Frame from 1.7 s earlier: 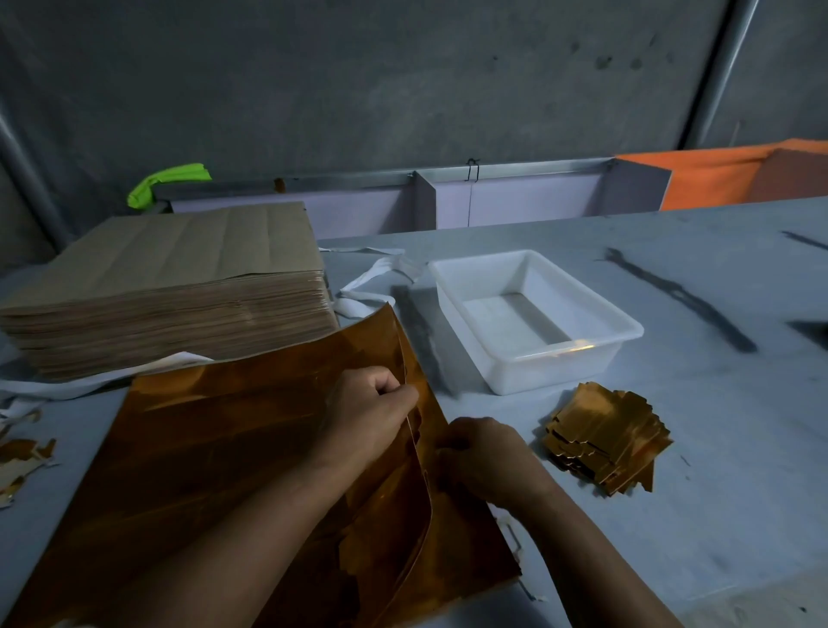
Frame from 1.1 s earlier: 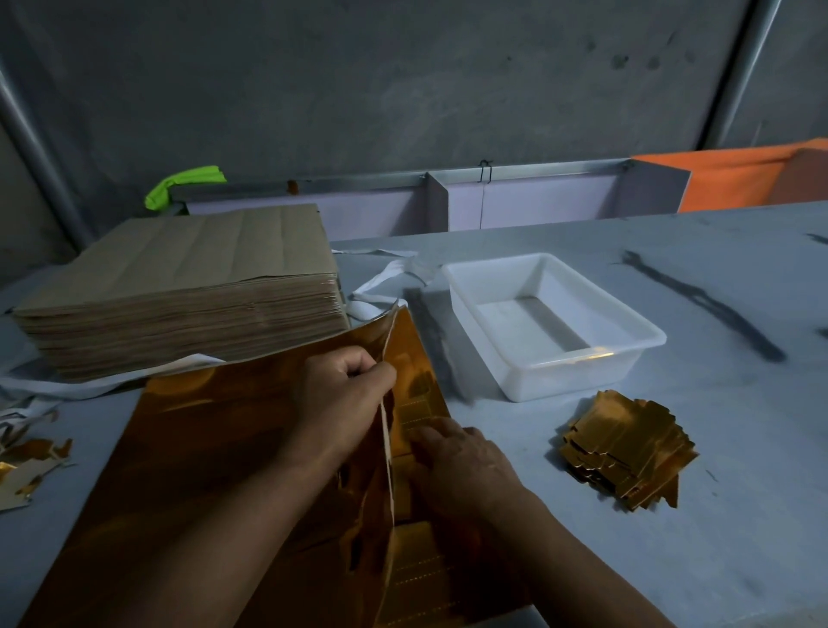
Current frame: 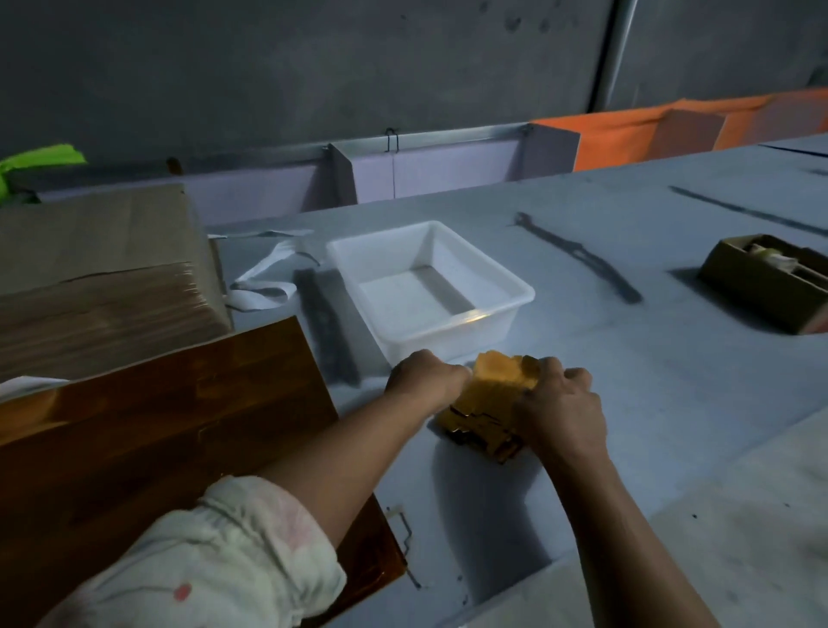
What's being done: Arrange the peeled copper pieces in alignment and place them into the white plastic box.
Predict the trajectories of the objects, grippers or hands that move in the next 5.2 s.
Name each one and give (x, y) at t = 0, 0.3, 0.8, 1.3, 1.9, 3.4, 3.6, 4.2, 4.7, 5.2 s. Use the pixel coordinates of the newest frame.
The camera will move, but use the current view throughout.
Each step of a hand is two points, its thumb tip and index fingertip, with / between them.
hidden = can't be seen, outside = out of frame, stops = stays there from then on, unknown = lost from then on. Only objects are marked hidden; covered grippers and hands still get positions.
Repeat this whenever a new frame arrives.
stack of small copper foil pieces: (492, 403) (495, 399) (472, 402) (358, 398) (246, 443) (232, 456) (222, 460) (230, 468) (236, 470) (227, 471)
left hand: (465, 372)/(448, 384) (486, 377)/(460, 383) (480, 411)/(462, 403) (359, 411)/(359, 385) (213, 404)/(207, 392) (250, 450)/(209, 416) (232, 451)/(205, 414) (206, 417)/(217, 428) (206, 426)/(223, 435) (203, 406)/(222, 424)
right hand: (528, 389)/(536, 368) (518, 398)/(528, 377) (505, 399)/(512, 381) (403, 386)/(402, 349) (318, 427)/(309, 415) (294, 377)/(303, 398) (296, 379)/(297, 401) (291, 388)/(297, 418) (304, 396)/(299, 421) (309, 397)/(296, 424)

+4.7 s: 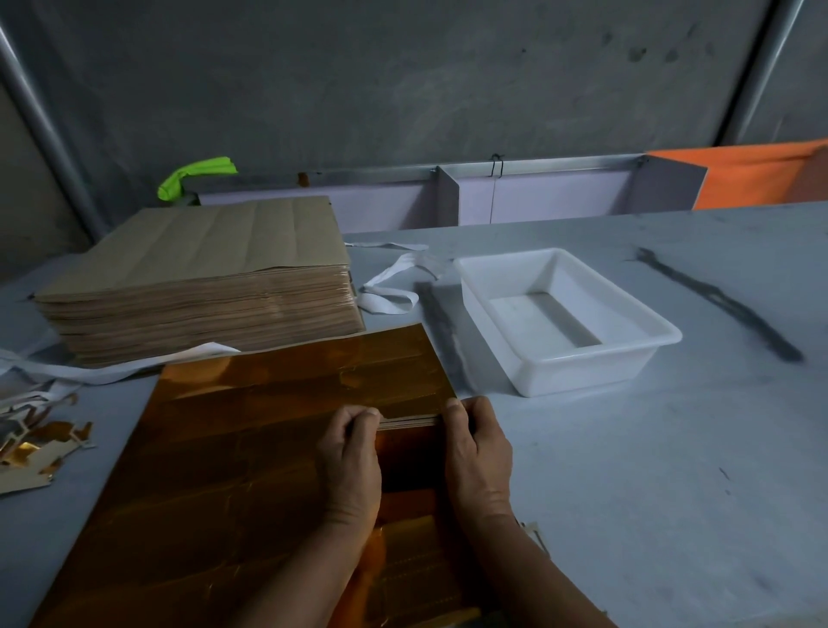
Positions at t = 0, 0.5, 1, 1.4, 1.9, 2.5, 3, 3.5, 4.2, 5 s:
stack of small copper foil pieces: (410, 452) (403, 451) (422, 444) (399, 382) (431, 406) (433, 401) (431, 411) (439, 403) (434, 408) (354, 379)
left hand: (369, 409)/(384, 419) (376, 390)/(386, 410) (420, 430)/(429, 423) (406, 391)/(397, 374) (419, 416)/(417, 399) (426, 413)/(419, 396) (419, 412)/(413, 410) (427, 413)/(416, 408) (425, 415)/(412, 399) (340, 389)/(336, 387)
right hand: (453, 398)/(445, 420) (455, 399)/(441, 423) (457, 393)/(449, 414) (478, 398)/(464, 400) (457, 412)/(436, 399) (457, 408)/(439, 409) (459, 408)/(443, 417) (466, 408)/(450, 419) (462, 409)/(447, 422) (489, 394)/(469, 403)

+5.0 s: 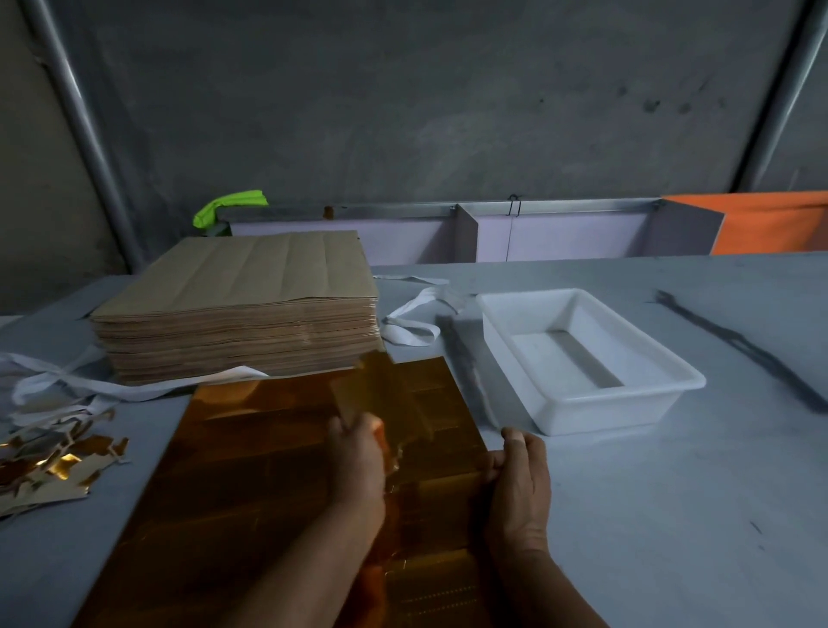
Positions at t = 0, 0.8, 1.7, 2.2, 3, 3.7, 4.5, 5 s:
stack of small copper foil pieces: (382, 408) (334, 433) (418, 436) (453, 456) (447, 437) (415, 434) (410, 469) (413, 468)
left hand: (368, 417)/(364, 415) (325, 438)/(321, 439) (407, 432)/(397, 419) (444, 452)/(438, 450) (432, 436)/(420, 442) (402, 419)/(374, 425) (439, 452)/(415, 445) (433, 429)/(425, 441)
right hand: (514, 430)/(494, 438) (526, 436)/(512, 437) (466, 404)/(450, 418) (486, 434)/(466, 444) (476, 440)/(458, 445) (457, 433)/(482, 412) (399, 522)/(423, 409) (400, 517)/(423, 417)

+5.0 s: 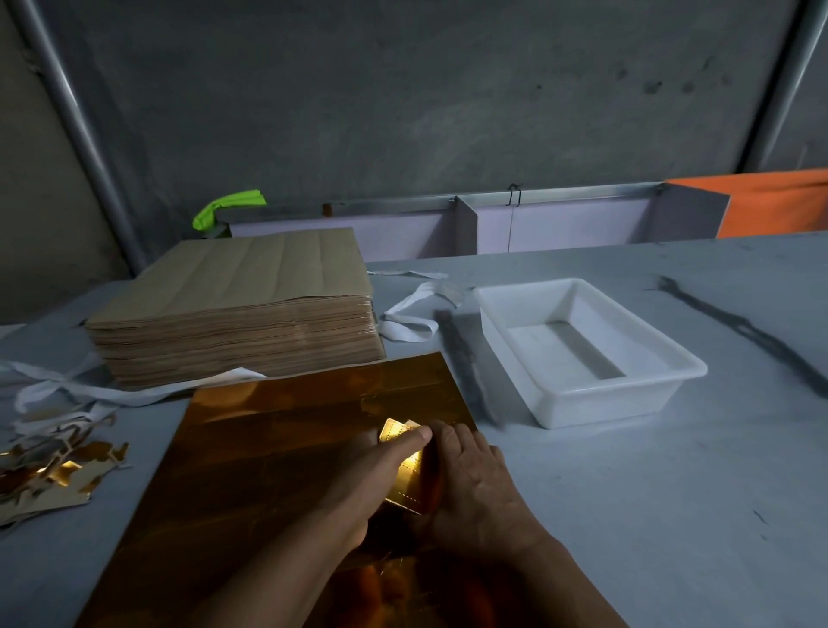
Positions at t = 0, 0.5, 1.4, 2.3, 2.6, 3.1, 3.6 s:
stack of small copper foil pieces: (408, 466) (407, 470) (423, 451) (439, 440) (435, 442) (433, 433) (445, 409)
left hand: (426, 427)/(419, 438) (410, 423)/(406, 435) (397, 418)/(388, 428) (385, 426)/(399, 393) (395, 419)/(404, 413) (407, 427)/(405, 417) (417, 404)/(413, 394)
right hand: (395, 516)/(417, 415) (395, 537)/(419, 405) (468, 443)/(458, 444) (476, 448)/(469, 450) (479, 436)/(469, 434) (477, 416)/(472, 416) (491, 403)/(489, 400)

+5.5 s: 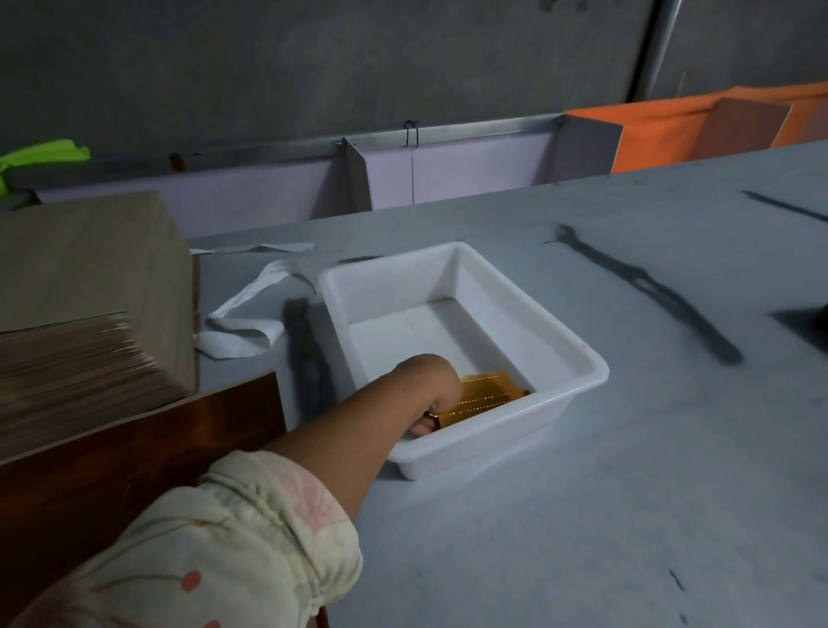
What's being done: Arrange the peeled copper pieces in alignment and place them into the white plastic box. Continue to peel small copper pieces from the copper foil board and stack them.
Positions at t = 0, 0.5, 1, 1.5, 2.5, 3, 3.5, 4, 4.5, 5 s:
large copper foil sheet: (116, 524) (116, 524) (116, 524) (116, 524) (116, 524) (113, 581) (118, 581) (117, 582) (123, 580) (129, 578)

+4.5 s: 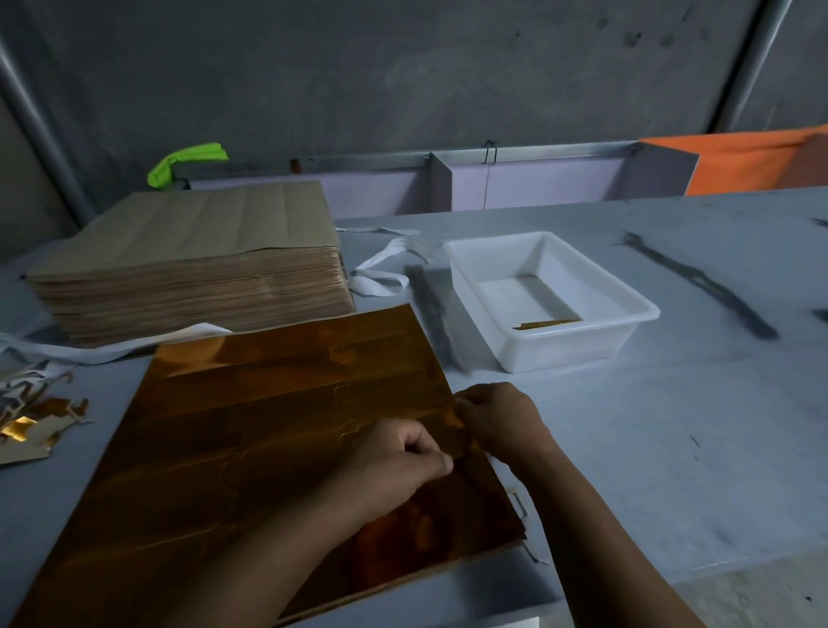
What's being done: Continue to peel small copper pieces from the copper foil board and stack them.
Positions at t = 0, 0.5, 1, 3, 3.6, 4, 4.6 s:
large copper foil sheet: (281, 443) (280, 446) (266, 448) (257, 445) (291, 449) stops
left hand: (454, 455)/(446, 462) (461, 366)/(444, 383) (427, 374)/(427, 373) (390, 320)/(391, 326) (388, 365)/(392, 361) (338, 404)/(346, 399) (328, 401)/(338, 401)
right hand: (459, 401)/(447, 420) (467, 355)/(446, 383) (472, 338)/(438, 361) (412, 353)/(388, 393) (428, 356)/(396, 380) (437, 410)/(436, 421) (441, 412)/(443, 415)

